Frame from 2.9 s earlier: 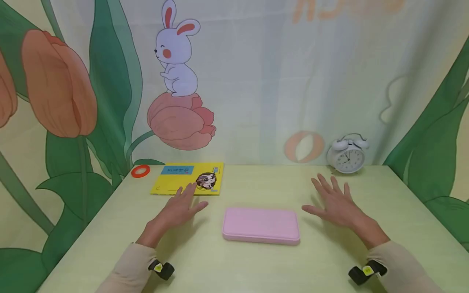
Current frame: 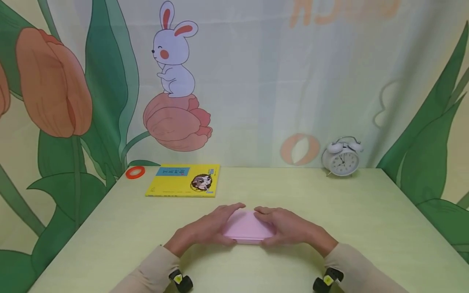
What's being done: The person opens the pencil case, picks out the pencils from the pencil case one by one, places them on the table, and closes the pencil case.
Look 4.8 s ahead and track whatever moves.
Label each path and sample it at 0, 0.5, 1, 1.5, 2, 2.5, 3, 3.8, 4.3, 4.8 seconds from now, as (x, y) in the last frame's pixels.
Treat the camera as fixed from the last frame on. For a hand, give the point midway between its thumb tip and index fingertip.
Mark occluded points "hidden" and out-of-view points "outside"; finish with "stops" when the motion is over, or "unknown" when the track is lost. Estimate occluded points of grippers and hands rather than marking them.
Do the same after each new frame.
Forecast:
pink plastic pencil case: (257, 227) (257, 227) (256, 226) (256, 221) stops
left hand: (241, 217) (240, 219) (236, 212) (229, 208) (225, 204) (227, 208) (229, 218) stops
right hand: (256, 220) (255, 219) (260, 213) (273, 194) (276, 189) unknown

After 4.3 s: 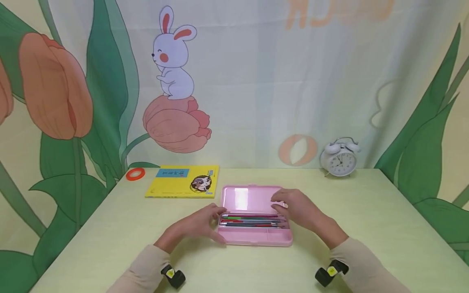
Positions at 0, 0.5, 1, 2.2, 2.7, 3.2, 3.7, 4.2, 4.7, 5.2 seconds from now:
red striped pencil: (251, 214) (251, 214) (251, 214) (294, 207) (318, 213) (323, 222) (320, 220) stops
right hand: (269, 200) (254, 210) (253, 210) (291, 207) (306, 208) (314, 218) (312, 215) stops

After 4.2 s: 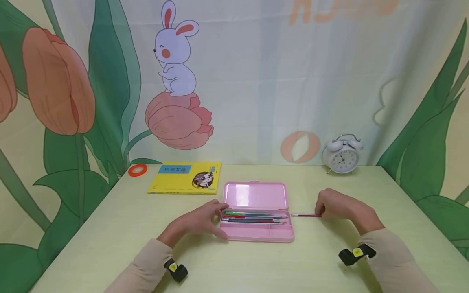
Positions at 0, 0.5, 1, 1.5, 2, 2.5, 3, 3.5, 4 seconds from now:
right hand: (312, 211) (313, 212) (312, 212) (311, 212) (310, 210) (278, 205) (252, 217) (247, 218) (246, 215)

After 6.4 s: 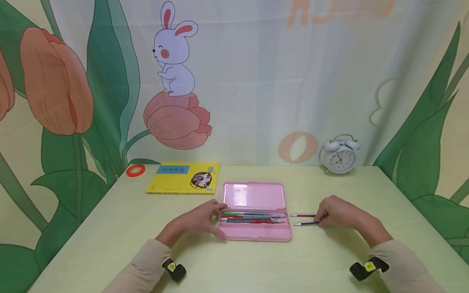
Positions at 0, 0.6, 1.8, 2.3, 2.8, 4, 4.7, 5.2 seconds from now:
black striped pencil: (251, 221) (251, 221) (251, 221) (251, 221) (250, 220) (264, 214) (306, 216) (329, 228)
right hand: (310, 218) (309, 213) (300, 208) (257, 213) (246, 213) (254, 210) (301, 214) (318, 222)

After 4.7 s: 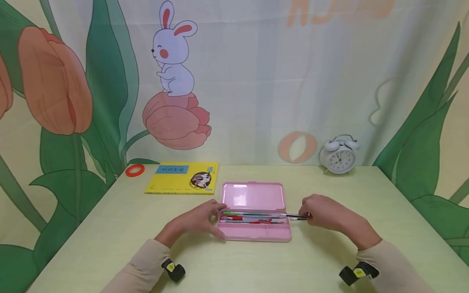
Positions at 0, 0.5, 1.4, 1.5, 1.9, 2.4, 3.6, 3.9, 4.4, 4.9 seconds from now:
black striped pencil: (305, 216) (328, 228) (322, 221) stops
teal pencil: hidden (253, 215) (253, 215) (253, 215) (253, 215) (253, 215) (252, 214) (252, 213) (251, 213) (270, 210)
right hand: (300, 214) (317, 223) (312, 216) (311, 216) (309, 216) (303, 214) (267, 211) (261, 212) (263, 211) (285, 208)

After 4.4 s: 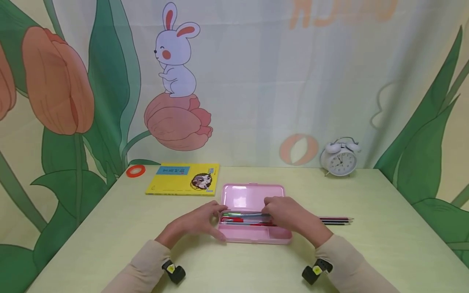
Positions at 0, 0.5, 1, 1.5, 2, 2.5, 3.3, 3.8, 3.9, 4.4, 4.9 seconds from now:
teal pencil: (252, 215) (271, 212) (320, 222) (324, 228) stops
right hand: (264, 212) (286, 209) (329, 220) (333, 224) (336, 223) (335, 221) (296, 216) (272, 216) (272, 217) (270, 217) (260, 214)

